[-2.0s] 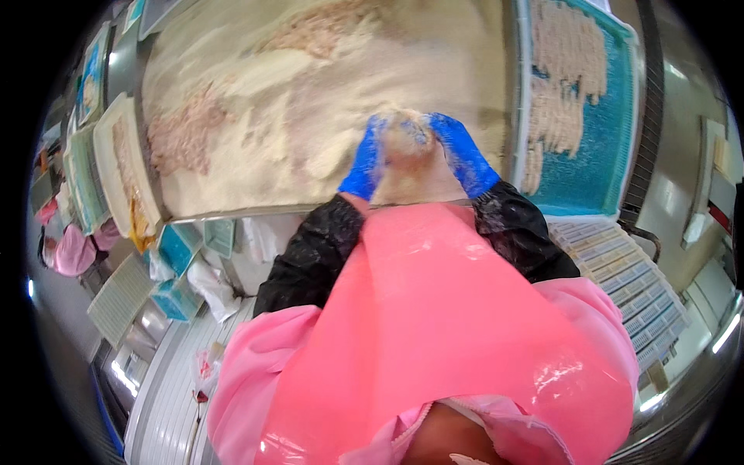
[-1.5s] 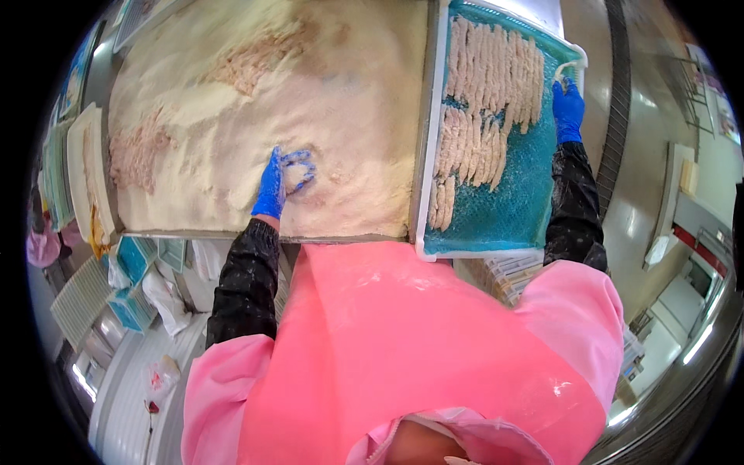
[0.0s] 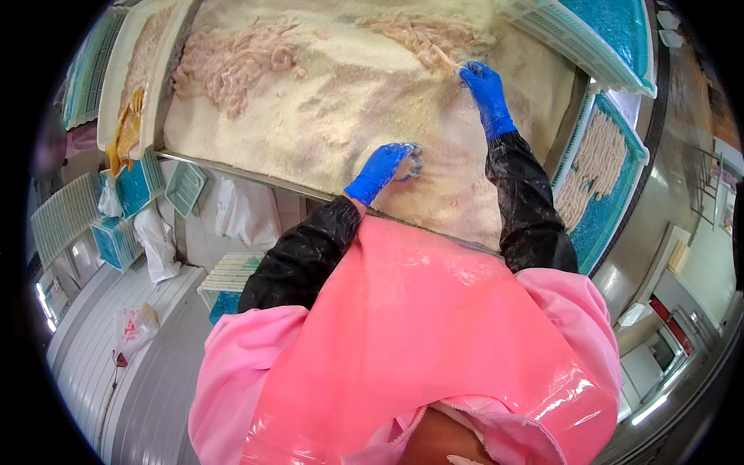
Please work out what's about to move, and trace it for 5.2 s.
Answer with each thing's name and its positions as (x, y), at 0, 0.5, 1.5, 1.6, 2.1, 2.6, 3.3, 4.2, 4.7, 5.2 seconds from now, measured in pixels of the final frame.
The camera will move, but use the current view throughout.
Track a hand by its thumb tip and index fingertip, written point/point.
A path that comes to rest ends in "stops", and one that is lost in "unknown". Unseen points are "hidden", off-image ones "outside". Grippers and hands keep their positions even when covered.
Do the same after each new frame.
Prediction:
flour-coated meat strip: (446, 58) (448, 142) (517, 171) (557, 196) (575, 207) hidden hidden hidden hidden hidden
flour-coated meat strip: hidden hidden hidden hidden hidden hidden (430, 50) (454, 142) (458, 158) (475, 161)
left hand: (407, 154)/(420, 152) (408, 132)/(409, 119) (444, 143)/(463, 153) (437, 141)/(452, 149) (428, 142)/(441, 147) (392, 142)/(402, 141) (406, 148)/(415, 144) (449, 121)/(441, 107) (453, 154)/(470, 153) (451, 157)/(465, 166)
right hand: (461, 69)/(459, 70) (476, 158)/(480, 148) (522, 180)/(516, 170) (561, 206)/(558, 197) (585, 212)/(588, 202) (433, 117)/(434, 101) (436, 29)/(426, 29) (467, 137)/(469, 120) (456, 172)/(468, 149) (492, 180)/(480, 175)

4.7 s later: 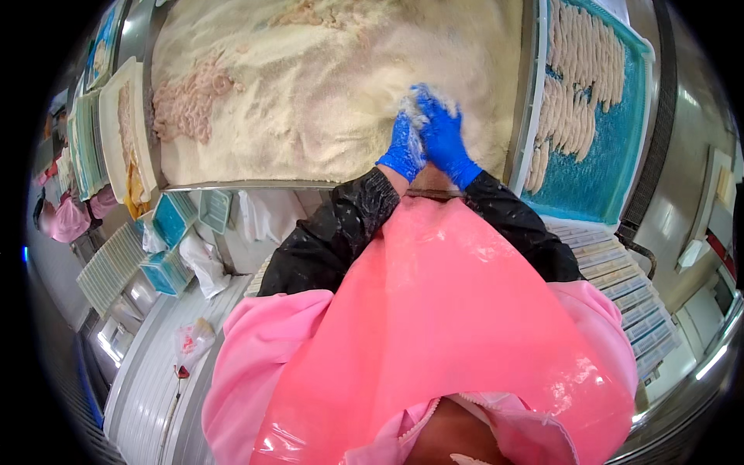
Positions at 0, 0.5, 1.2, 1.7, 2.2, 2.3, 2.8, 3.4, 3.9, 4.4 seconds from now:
flour-coated meat strip: (413, 107) (425, 103) (627, 65) (615, 58) hidden hidden hidden hidden hidden hidden
flour-coated meat strip: hidden hidden hidden hidden hidden hidden (318, 97) (363, 95) (343, 98) (335, 106)
left hand: (403, 104)/(427, 97) (402, 108)/(428, 113) (442, 159)/(455, 148) (398, 129)/(400, 115) (407, 139)/(416, 126) (405, 132)/(411, 123) (308, 96)/(320, 86) (348, 89)/(364, 72) (339, 88)/(349, 74) (317, 91)/(335, 80)
right hand: (417, 122)/(421, 94) (450, 117)/(439, 116) (633, 85)/(635, 86) (626, 63)/(628, 59) (472, 86)/(456, 77) (443, 55)/(435, 39) (373, 43)/(388, 30) (366, 109)/(371, 93) (383, 23)/(389, 14) (414, 56)/(416, 56)

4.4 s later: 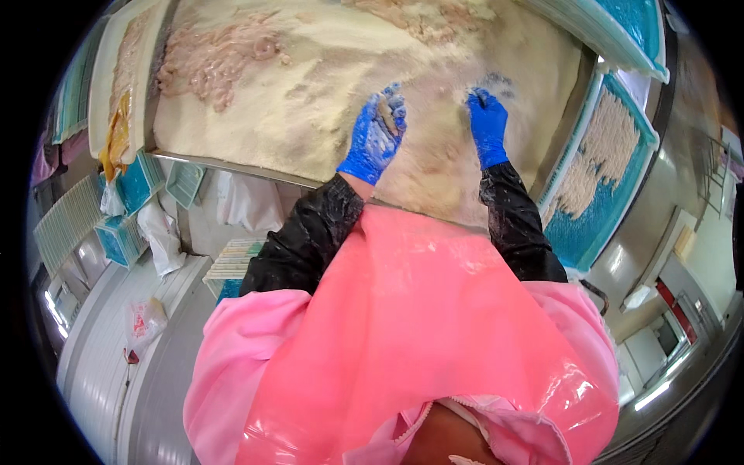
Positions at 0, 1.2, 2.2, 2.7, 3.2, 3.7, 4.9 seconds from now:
flour-coated meat strip: (387, 115) (452, 141) (282, 145) (293, 123) (374, 121) (520, 156) hidden
left hand: (375, 94)/(394, 88) (448, 121)/(463, 100) (256, 129)/(261, 110) (268, 114)/(271, 95) (351, 86)/(356, 65) (505, 154)/(502, 123) (389, 145)/(404, 121)
right hand: (470, 90)/(470, 89) (484, 153)/(504, 129) (343, 61)/(335, 51) (306, 79)/(307, 70) (391, 133)/(395, 107) (522, 190)/(533, 145) (506, 130)/(507, 114)

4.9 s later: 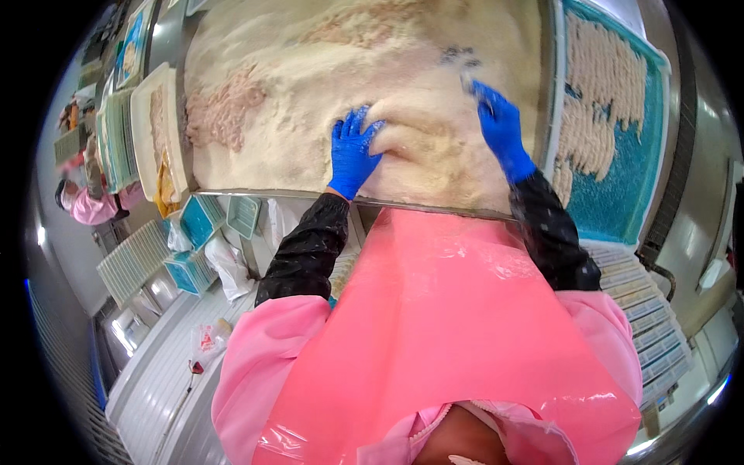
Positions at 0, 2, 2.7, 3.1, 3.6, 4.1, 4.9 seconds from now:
flour-coated meat strip: hidden (393, 96) (353, 122) (369, 120) (522, 157) (579, 183) hidden
left hand: (379, 148)/(384, 123) (375, 100)/(394, 94) (342, 109)/(350, 98) (347, 109)/(367, 89) (447, 133)/(454, 111) (402, 131)/(400, 111) (422, 100)/(419, 86)
right hand: (480, 100)/(474, 84) (401, 92)/(407, 68) (449, 133)/(461, 134) (438, 117)/(450, 103) (537, 162)/(515, 157) (582, 186)/(583, 174) (451, 113)/(454, 97)

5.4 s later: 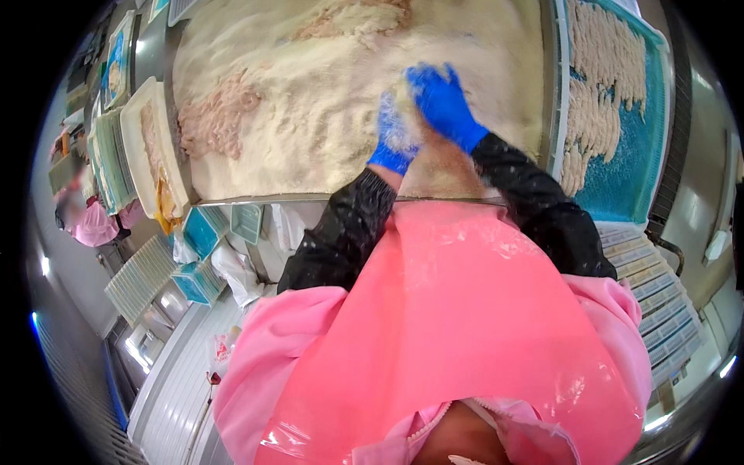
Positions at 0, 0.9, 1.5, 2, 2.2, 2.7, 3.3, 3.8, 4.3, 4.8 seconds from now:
flour-coated meat strip: (408, 102) (410, 113) (412, 125) (486, 117) (493, 113) (569, 169) (614, 213) (604, 192) hidden hidden
left hand: (393, 93)/(418, 82) (323, 133)/(321, 121) (372, 106)/(389, 77) (469, 118)/(471, 88) (476, 127)/(490, 100) (556, 149)/(544, 116) (574, 179)/(579, 182) (580, 184)/(591, 183) (456, 133)/(459, 118) (374, 128)/(374, 116)
right hand: (420, 88)/(416, 69) (407, 121)/(405, 111) (440, 146)/(444, 130) (498, 154)/(498, 96) (508, 138)/(506, 91) (584, 167)/(582, 132) (628, 219)/(626, 197) (620, 193)/(609, 169) (587, 173)/(582, 152) (430, 63)/(426, 43)

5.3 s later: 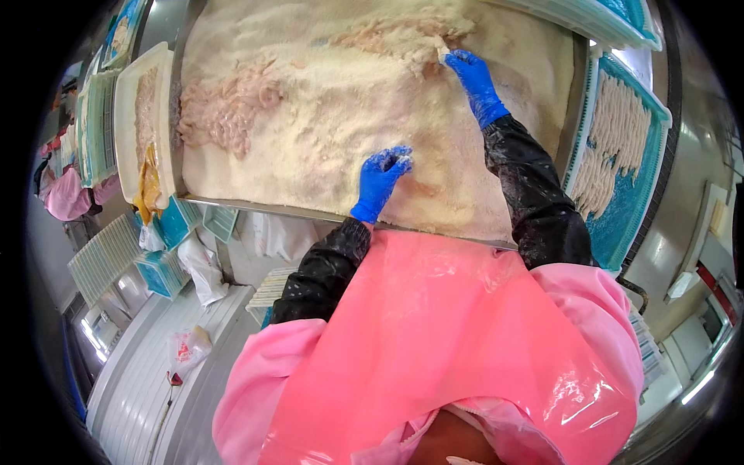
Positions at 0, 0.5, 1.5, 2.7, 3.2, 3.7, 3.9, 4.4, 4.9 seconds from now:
flour-coated meat strip: (442, 50) (446, 122) (431, 153) (430, 134) (424, 132) (422, 140) (416, 142) (425, 146) (422, 142)
left hand: (405, 162)/(406, 153) (401, 143)/(401, 130) (420, 132)/(415, 115) (432, 143)/(423, 117) (424, 137)/(422, 120) (412, 142)/(411, 126) (411, 140)/(410, 126) (407, 147)/(405, 134) (422, 150)/(408, 132)
right hand: (446, 57)/(444, 57) (446, 154)/(453, 149) (447, 181)/(453, 173) (445, 135)/(439, 136) (439, 139)/(434, 136) (453, 144)/(456, 130) (426, 157)/(433, 143) (438, 168)/(444, 151) (428, 160)/(432, 148)

